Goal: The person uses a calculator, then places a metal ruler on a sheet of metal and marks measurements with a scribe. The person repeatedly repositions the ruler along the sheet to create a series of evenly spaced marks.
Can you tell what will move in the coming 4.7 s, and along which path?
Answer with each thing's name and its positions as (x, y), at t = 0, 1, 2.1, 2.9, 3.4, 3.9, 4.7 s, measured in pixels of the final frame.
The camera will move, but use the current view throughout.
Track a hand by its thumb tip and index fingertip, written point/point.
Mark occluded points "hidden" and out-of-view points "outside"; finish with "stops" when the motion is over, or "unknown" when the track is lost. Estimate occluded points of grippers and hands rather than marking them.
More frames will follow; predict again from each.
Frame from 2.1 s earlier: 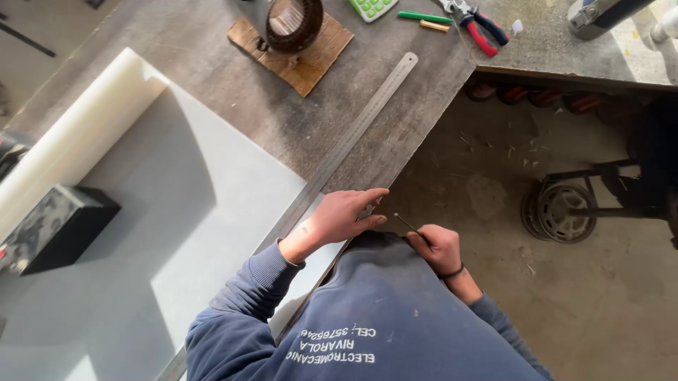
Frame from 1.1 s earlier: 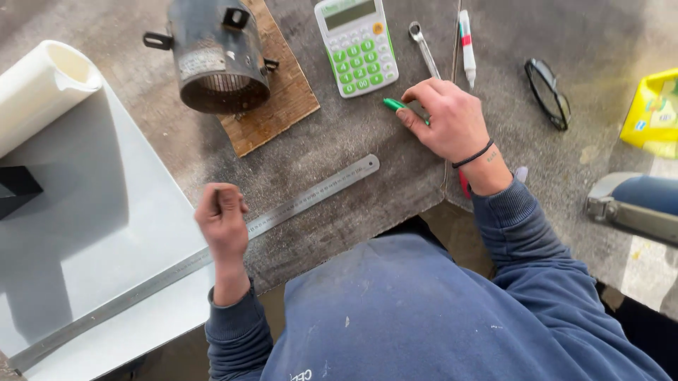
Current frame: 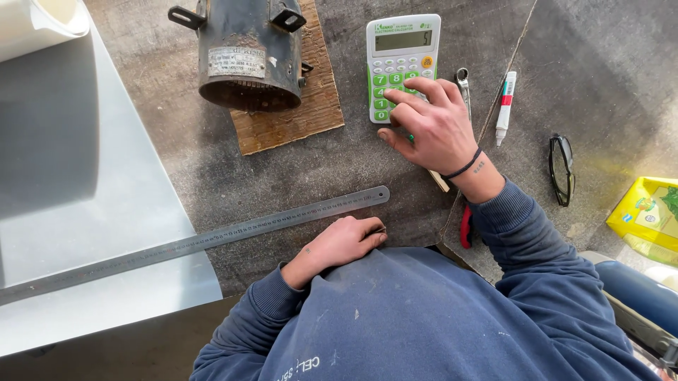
white and green calculator: (403, 67) (403, 67) (403, 67) (403, 67) (352, 82) (234, 181) (199, 156)
thin metal scribe: (379, 230) (377, 225) (380, 226) (378, 229) (364, 224) (333, 250) (165, 303)
left hand: (385, 238)/(383, 233) (387, 233)/(384, 228) (388, 234)/(385, 230) (385, 238)/(383, 233) (371, 234)/(372, 229) (334, 260)/(338, 248) (196, 275)/(189, 263)
right hand: (382, 134)/(402, 121) (399, 104)/(424, 96) (403, 120)/(425, 117) (423, 56)/(439, 18) (393, 23)/(392, 31) (241, 133)/(244, 133) (249, 157)/(215, 121)

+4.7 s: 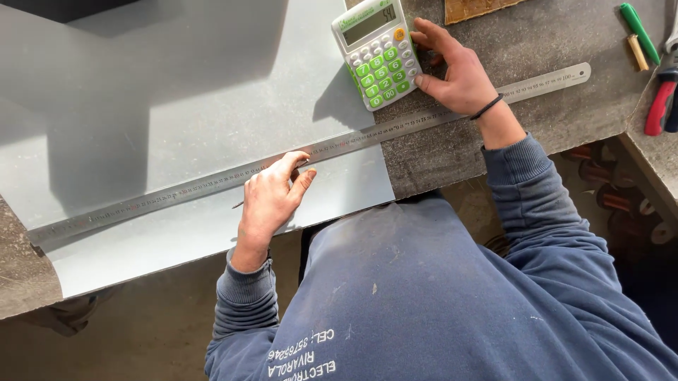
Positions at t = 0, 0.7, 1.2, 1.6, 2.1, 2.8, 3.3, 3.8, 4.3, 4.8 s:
white and green calculator: (376, 51) (355, 62) (196, 79) (196, 79) hidden hidden hidden hidden hidden hidden
thin metal scribe: (270, 184) (259, 233) (263, 264) (254, 262) (131, 219) (165, 210) (119, 170) (100, 180) (94, 180) (107, 169)
long steel ruler: (316, 152) (316, 152) (316, 152) (316, 152) (316, 152) (194, 181) (108, 207) stops
left hand: (313, 172)/(305, 156) (297, 214)/(288, 199) (257, 266)/(255, 257) (234, 277)/(231, 275) (145, 245)/(145, 234) (152, 240)/(155, 222) (143, 248)/(151, 224) (143, 248)/(151, 226) (141, 253)/(151, 227) (148, 254)/(154, 225)
right hand: (417, 79)/(419, 21) (372, 23)/(372, 26) (234, 101)/(221, 82) (254, 251)/(238, 252) (118, 216)/(107, 216) (164, 201)/(156, 201) (113, 197)/(111, 188) (94, 192)/(95, 188) (70, 193)/(69, 181) (83, 198)/(88, 187)

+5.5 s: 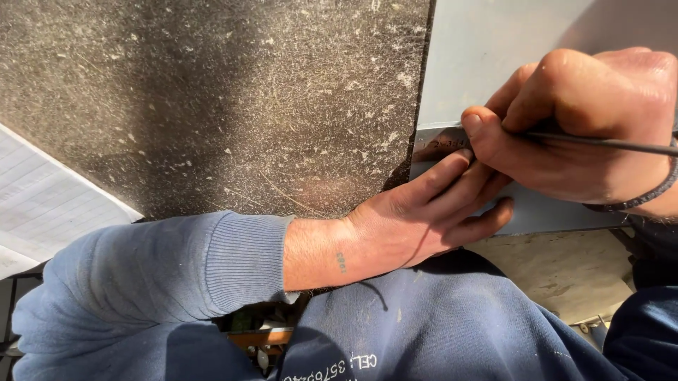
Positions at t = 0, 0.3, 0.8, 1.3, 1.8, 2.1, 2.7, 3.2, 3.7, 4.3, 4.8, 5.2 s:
thin metal scribe: (588, 143) (585, 142) (587, 143) (585, 144) (574, 145) (571, 149) (578, 155) (582, 158) (631, 153) (628, 156) (625, 159) (620, 157)
right hand: (473, 115)/(529, 129) (465, 116)/(526, 127) (459, 110)/(522, 127) (459, 111)/(522, 128) (467, 112)/(518, 126) (459, 111)/(514, 125) (469, 121)/(524, 134) (470, 119)/(525, 137) (513, 116)/(572, 141) (511, 116)/(568, 134) stops

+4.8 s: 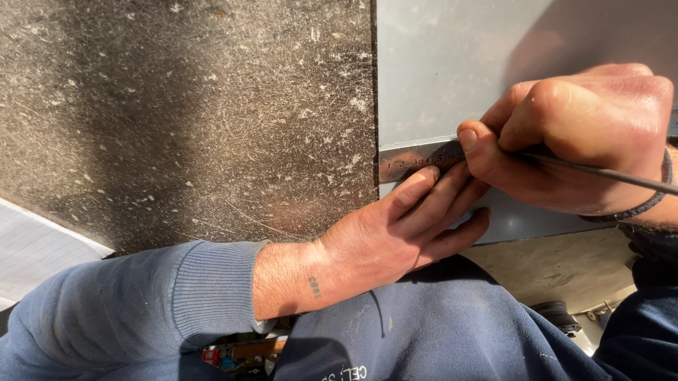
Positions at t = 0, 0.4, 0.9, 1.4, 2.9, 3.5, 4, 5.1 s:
thin metal scribe: (581, 168) (576, 166) (580, 167) (619, 157) outside outside outside (656, 117)
left hand: (432, 232)/(478, 208) (434, 230)/(478, 206) (432, 229)/(480, 208) (433, 231)/(480, 205) (453, 258)/(490, 201) (455, 239)/(497, 192) (454, 222)/(488, 186) (454, 216)/(491, 186)
right hand: (470, 130)/(526, 147) (467, 129)/(523, 146) (470, 128)/(526, 145) (517, 129)/(567, 158) outside (515, 107)/(569, 78) (517, 95)/(573, 104) (518, 97)/(573, 109)

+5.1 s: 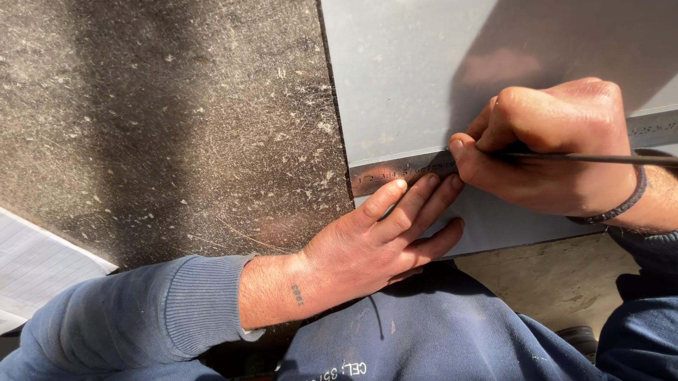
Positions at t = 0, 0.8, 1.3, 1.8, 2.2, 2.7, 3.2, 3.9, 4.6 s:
thin metal scribe: (567, 158) (572, 168) (623, 150) outside outside outside outside (626, 124) (601, 129)
left hand: (422, 245)/(452, 218) (422, 249)/(453, 221) (450, 255)/(490, 212) (464, 265)/(500, 216) (471, 264)/(501, 208) (460, 259)/(487, 208) (454, 246)/(501, 202) (448, 226)/(487, 192) (447, 226)/(485, 192)
right hand: (459, 142)/(502, 151) (457, 139)/(506, 150) (451, 150)/(497, 158) outside outside outside (481, 139)/(510, 116) (490, 123)/(532, 132) (480, 119)/(521, 128)

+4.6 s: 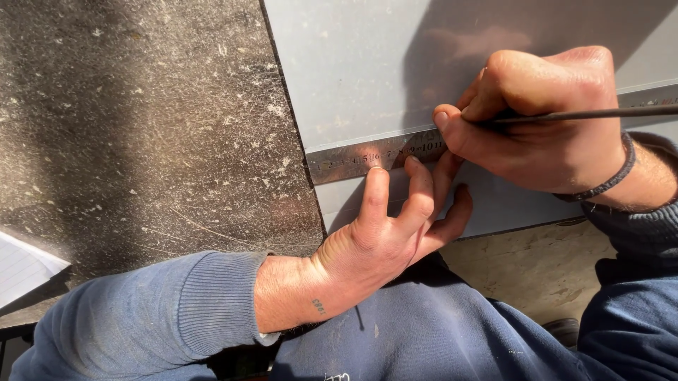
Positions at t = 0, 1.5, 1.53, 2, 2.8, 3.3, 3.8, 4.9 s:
thin metal scribe: (561, 116) (552, 122) (552, 122) (616, 127) outside (629, 109) (616, 116) (618, 126)
left hand: (419, 223)/(456, 186) (418, 224)/(455, 186) (418, 223)/(455, 186) (436, 227)/(467, 192) (433, 242)/(462, 190) (434, 230)/(464, 191) (452, 230)/(463, 185) (431, 224)/(461, 186)
right hand: (440, 111)/(481, 118) (440, 111)/(481, 121) (440, 111)/(481, 121) outside (605, 116)/(604, 105) (484, 117)/(536, 115) (483, 107)/(529, 111) (485, 105)/(530, 114)

